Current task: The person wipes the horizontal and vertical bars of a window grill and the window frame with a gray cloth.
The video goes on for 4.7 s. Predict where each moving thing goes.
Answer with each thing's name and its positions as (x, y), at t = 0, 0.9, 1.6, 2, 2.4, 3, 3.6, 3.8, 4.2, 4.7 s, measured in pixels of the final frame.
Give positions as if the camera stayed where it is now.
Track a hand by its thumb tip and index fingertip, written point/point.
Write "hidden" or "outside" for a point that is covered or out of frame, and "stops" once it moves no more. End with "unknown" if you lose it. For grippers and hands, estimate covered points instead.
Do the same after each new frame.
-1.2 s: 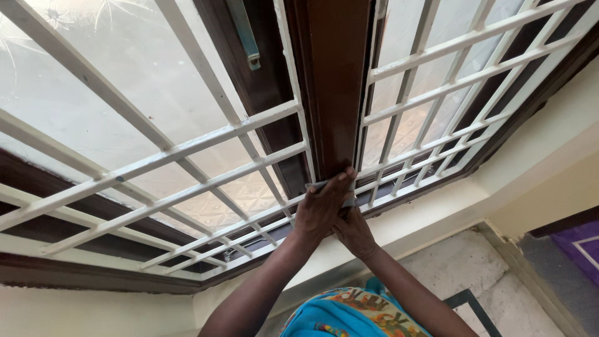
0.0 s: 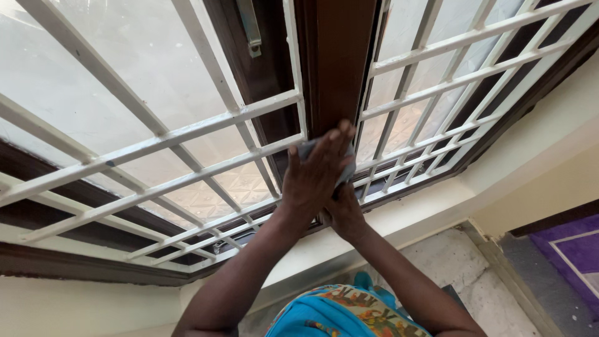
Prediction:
gray cloth: (328, 162) (323, 181) (324, 180) (332, 174) (336, 87) (326, 182) (329, 137) (327, 176) (333, 166) (332, 132)
left hand: (357, 162)/(350, 136) (343, 181)/(346, 163) (339, 182)/(343, 164) (348, 173)/(355, 157) (362, 110)/(360, 70) (346, 185)/(348, 168) (346, 144)/(344, 119) (336, 178)/(343, 160) (343, 167)/(347, 151) (347, 141)/(345, 116)
right hand: (318, 207)/(315, 190) (323, 216)/(315, 204) (329, 210)/(331, 200) (325, 216)/(330, 196) (319, 167)/(335, 146) (325, 216)/(318, 205) (326, 186)/(326, 178) (326, 209)/(323, 200) (331, 197)/(328, 181) (324, 179)/(333, 166)

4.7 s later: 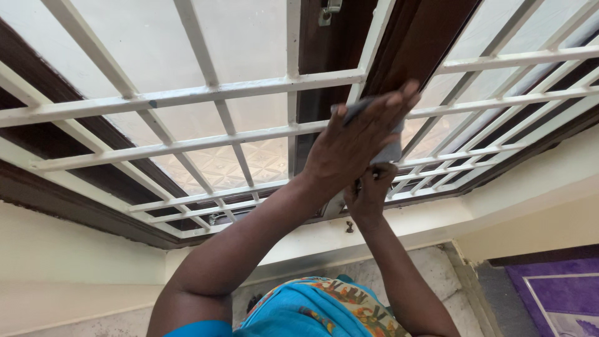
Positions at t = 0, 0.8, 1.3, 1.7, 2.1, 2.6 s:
gray cloth: (373, 128) (374, 119) (357, 148) (332, 191) (378, 105) (342, 158)
left hand: (388, 141)/(405, 113) (398, 127)/(407, 94) (383, 155)/(388, 128) (343, 194)/(358, 178) (403, 108)/(413, 73) (371, 165)/(377, 145)
right hand: (346, 175)/(359, 163) (352, 166)/(360, 145) (323, 187)/(335, 174) (320, 219)/(318, 205) (338, 166)/(350, 144) (320, 198)/(325, 187)

